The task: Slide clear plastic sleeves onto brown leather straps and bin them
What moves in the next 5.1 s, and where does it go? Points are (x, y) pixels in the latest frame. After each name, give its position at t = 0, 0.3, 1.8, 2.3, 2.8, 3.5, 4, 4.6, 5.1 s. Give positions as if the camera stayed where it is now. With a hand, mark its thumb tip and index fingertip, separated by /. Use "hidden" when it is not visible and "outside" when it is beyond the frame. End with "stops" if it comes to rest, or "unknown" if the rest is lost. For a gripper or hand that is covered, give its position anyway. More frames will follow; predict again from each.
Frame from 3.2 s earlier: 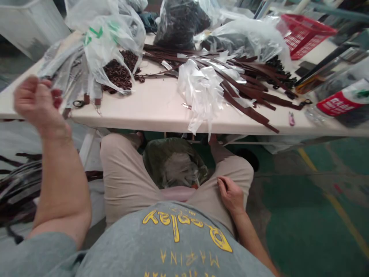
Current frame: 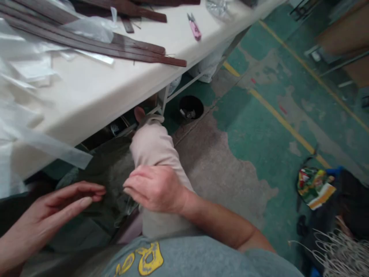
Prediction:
brown leather strap: hidden hidden hidden hidden hidden hidden (120, 3) outside hidden
clear plastic sleeve: hidden hidden (51, 136) (57, 141) (33, 153) (44, 159) (49, 158) (54, 156) (55, 154)
right hand: (127, 190)/(127, 188) (92, 219)/(103, 214) (151, 164)/(152, 164) (153, 163)/(156, 163) (146, 117)/(142, 115) outside (147, 1)/outside outside unknown

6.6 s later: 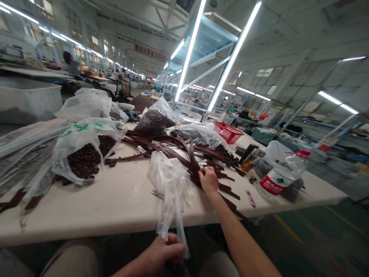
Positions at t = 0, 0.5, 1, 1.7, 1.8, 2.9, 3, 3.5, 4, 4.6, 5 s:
brown leather strap: (194, 163) (200, 234) outside outside outside outside outside (203, 267) (196, 261) outside outside
clear plastic sleeve: (180, 229) (186, 224) (193, 226) (184, 220) (185, 220) (186, 223) (192, 229) (197, 236) (191, 241) (190, 266) outside
curved brown leather strap: (187, 151) (202, 171) stops
left hand: (186, 246)/(184, 254) (193, 241)/(195, 234) (203, 249)/(201, 250) (187, 228)/(190, 234) (187, 229)/(189, 235) (193, 239)/(193, 241) (201, 262)/(200, 265) outside (204, 274)/(207, 266) (191, 241)/(193, 240) (189, 237)/(190, 234)
right hand: (200, 171)/(200, 173) (206, 276)/(204, 274) outside outside outside outside outside outside outside outside outside

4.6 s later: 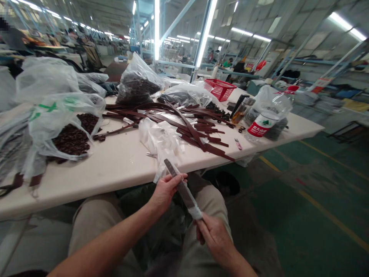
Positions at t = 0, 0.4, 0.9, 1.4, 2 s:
brown leather strap: (189, 201) (190, 202) (194, 208) (199, 213) (190, 206)
clear plastic sleeve: (186, 195) (190, 200) (196, 210) (204, 219) hidden
left hand: (184, 178)/(187, 179) (181, 176)/(184, 175) (187, 184)/(188, 183) (182, 180)/(182, 181) (193, 203)/(194, 203)
right hand: (197, 217)/(196, 227) (199, 219)/(198, 231) (201, 229)/(196, 220) (220, 243)/(218, 252) (193, 215)/(195, 227)

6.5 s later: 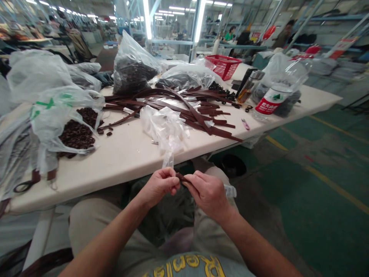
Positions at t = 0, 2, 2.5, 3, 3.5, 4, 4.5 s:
brown leather strap: (187, 182) hidden hidden (187, 180) (181, 179) (183, 180) (194, 166)
clear plastic sleeve: (229, 192) hidden hidden hidden hidden hidden (210, 204)
small brown leather loop: (178, 177) hidden hidden hidden (188, 184) (186, 183) hidden
left hand: (180, 179)/(173, 180) (189, 188)/(191, 183) unknown

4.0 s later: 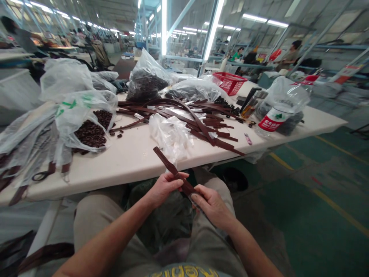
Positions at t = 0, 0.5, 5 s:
brown leather strap: (186, 185) (197, 173) (206, 198)
left hand: (184, 181)/(187, 176) (209, 212)/(212, 188) (138, 138)/(140, 139)
right hand: (191, 195)/(192, 200) (200, 185)/(197, 181) (206, 202)/(202, 196)

